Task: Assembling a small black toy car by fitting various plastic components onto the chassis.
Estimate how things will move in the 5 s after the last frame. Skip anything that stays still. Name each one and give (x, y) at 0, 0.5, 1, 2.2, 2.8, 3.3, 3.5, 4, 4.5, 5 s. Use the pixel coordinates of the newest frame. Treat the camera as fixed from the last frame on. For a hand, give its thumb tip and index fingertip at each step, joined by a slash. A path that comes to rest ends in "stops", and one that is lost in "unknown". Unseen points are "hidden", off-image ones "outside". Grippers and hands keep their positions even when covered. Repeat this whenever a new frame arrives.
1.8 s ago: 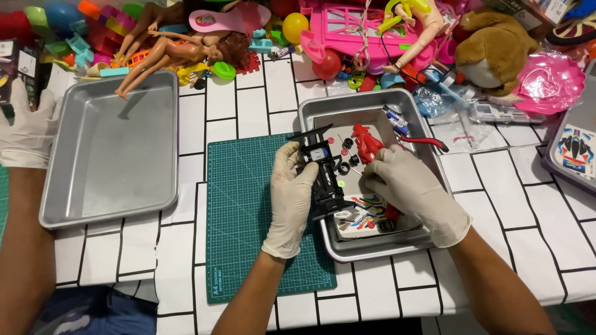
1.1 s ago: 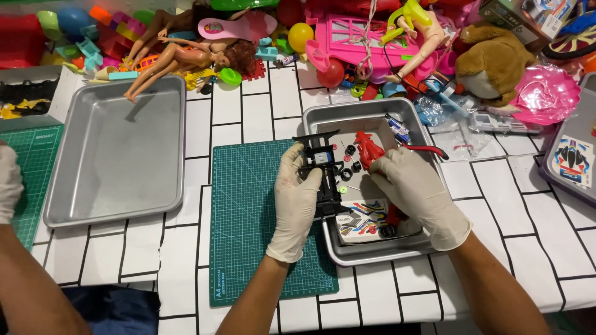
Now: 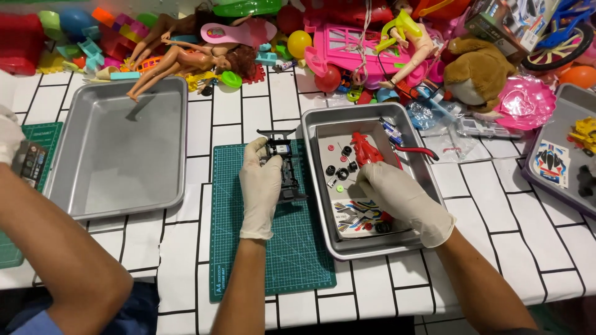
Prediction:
black toy car chassis: (283, 167) (289, 183) (291, 179) stops
small lime green gear: (340, 189) (339, 187) (345, 178) (336, 171) (338, 172) (339, 173) (340, 171) (339, 172) (344, 168) (346, 176)
left hand: (279, 162)/(267, 141) (287, 159)/(280, 162) (335, 178)/(334, 172) (335, 173)/(334, 173) (336, 173)/(338, 178) (338, 174)/(338, 180) (337, 173)/(337, 175) (338, 176)/(339, 178) (342, 172)/(341, 171) (352, 181)/(347, 175)
right hand: (361, 189)/(363, 185) (341, 196)/(344, 187) (348, 178)/(345, 173) (349, 180)/(342, 170) (351, 179)/(343, 174) (354, 176)/(345, 174) (353, 174)/(345, 173) (352, 178)/(343, 176) (356, 170)/(348, 166) (354, 175)/(350, 172)

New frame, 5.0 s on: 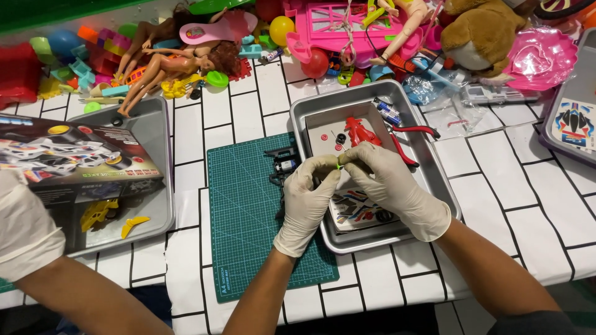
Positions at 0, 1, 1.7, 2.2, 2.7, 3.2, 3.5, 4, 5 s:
black toy car chassis: (281, 174) (281, 174) (281, 174) (281, 174) (281, 174) (281, 174) (288, 180) (273, 174) (334, 179)
small lime green gear: (338, 165) (335, 166) (330, 163) (329, 161) (329, 161) (329, 156) (328, 158) (327, 162) (330, 150)
thin metal axle: (342, 165) (340, 166) (338, 162) (337, 161) (337, 161) (336, 157) (336, 159) (334, 163) (337, 152)
left hand: (342, 170)/(337, 165) (339, 169)/(333, 163) (332, 166)/(326, 162) (330, 166)/(325, 162) (331, 166)/(325, 164) (263, 158)/(265, 150) (307, 179)/(271, 176) (286, 174)/(251, 151) (331, 172)/(322, 143)

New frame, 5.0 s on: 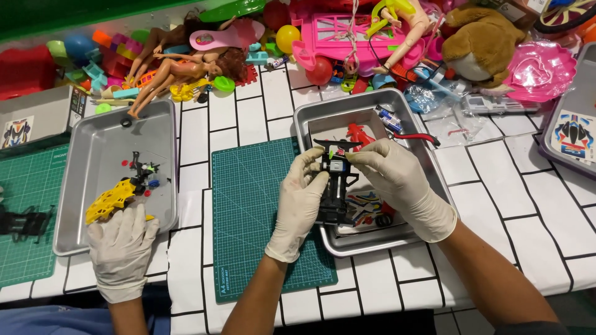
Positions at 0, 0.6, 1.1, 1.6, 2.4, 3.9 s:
right hand: (353, 159)/(349, 159) (359, 155)/(351, 157) (358, 156)/(346, 156) (358, 159)/(351, 157) (358, 160)/(357, 158) (358, 156)/(365, 147)

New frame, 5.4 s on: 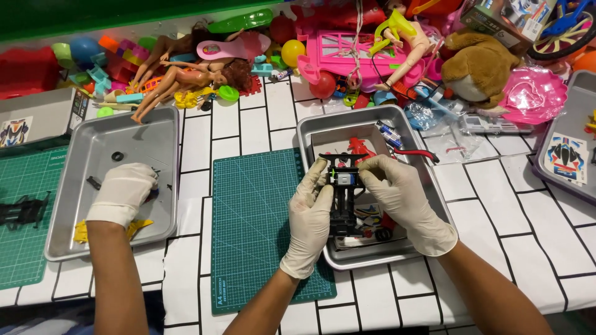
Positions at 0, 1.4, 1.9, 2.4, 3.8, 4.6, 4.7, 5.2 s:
black toy car chassis: (344, 195) (342, 195) (330, 189) (341, 199) stops
small lime green gear: (332, 174) (334, 175) (320, 168) (332, 178) stops
thin metal axle: (346, 170) (349, 170) (334, 163) (346, 173) stops
left hand: (334, 187)/(324, 160) (332, 186)/(327, 162) (317, 176)/(313, 161) (332, 186)/(329, 167) (327, 183)/(326, 167) stops

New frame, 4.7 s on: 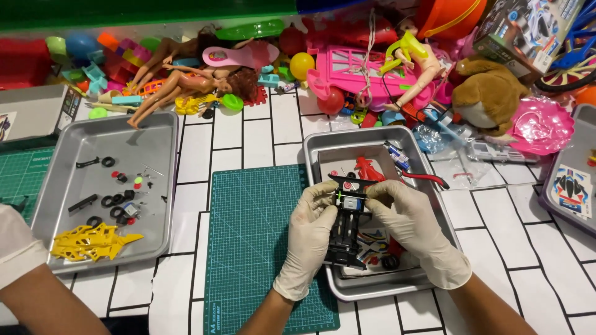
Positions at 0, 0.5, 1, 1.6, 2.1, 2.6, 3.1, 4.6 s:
black toy car chassis: (347, 221) (348, 222) (346, 218) (302, 196) (318, 208) (322, 206) (335, 216) (344, 219)
small lime green gear: (339, 197) (339, 198) (337, 194) (287, 175) (309, 184) (312, 182) (327, 190) (337, 193)
thin metal axle: (352, 195) (353, 195) (351, 191) (300, 171) (320, 181) (325, 179) (340, 187) (351, 192)
small black wheel hub: hidden hidden hidden (349, 186) (349, 186) hidden hidden (369, 196)
left hand: (338, 206)/(336, 187) (337, 207)/(337, 187) (340, 207)/(336, 178) (287, 190)/(272, 163) (306, 198)/(303, 172) (311, 197)/(308, 172) (326, 203)/(324, 177) (339, 205)/(337, 181)
right hand: (369, 203)/(369, 194) (371, 200)/(370, 199) (367, 196)/(363, 189) (364, 213)/(353, 198) (362, 220)/(360, 210) (367, 210)/(365, 200) (366, 210)/(368, 203) (372, 199)/(365, 187)

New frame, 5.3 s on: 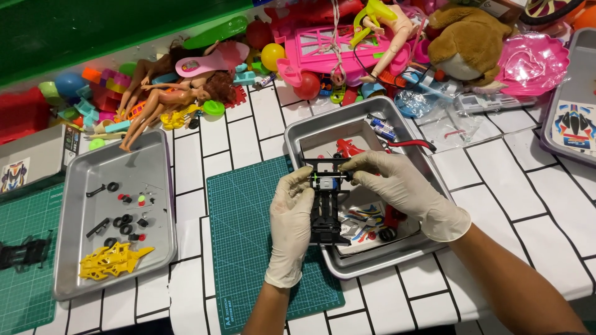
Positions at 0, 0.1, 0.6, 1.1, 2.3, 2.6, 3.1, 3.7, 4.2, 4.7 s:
black toy car chassis: (326, 202) (326, 202) (327, 201) (327, 201) (330, 202) (329, 201) (330, 202) (331, 202) (323, 185) (337, 186)
small lime green gear: (315, 179) (315, 179) (316, 179) (314, 179) (316, 181) (314, 180) (317, 181) (317, 181) (300, 177) (317, 203)
thin metal axle: (328, 175) (328, 175) (329, 175) (328, 175) (328, 176) (327, 174) (328, 175) (329, 176) (307, 165) (311, 191)
small black wheel hub: (348, 175) (349, 175) (348, 175) (347, 175) (348, 175) (347, 174) (347, 175) (348, 176) (322, 154) (308, 175)
left hand: (320, 190)/(312, 167) (320, 190)/(313, 167) (314, 188)/(308, 166) (314, 189)/(310, 168) (318, 190)/(311, 170) (313, 190)/(305, 175) (317, 189)/(311, 180) (315, 190)/(308, 179) (307, 187)/(285, 169) (314, 185)/(293, 160)
right hand: (349, 175)/(341, 165) (352, 176)/(343, 167) (349, 175)/(343, 163) (351, 177)/(345, 164) (351, 176)/(347, 166) (346, 181)/(345, 165) (349, 181)/(348, 167) (349, 180)/(348, 165) (346, 199)/(339, 175) (353, 166)/(354, 148)

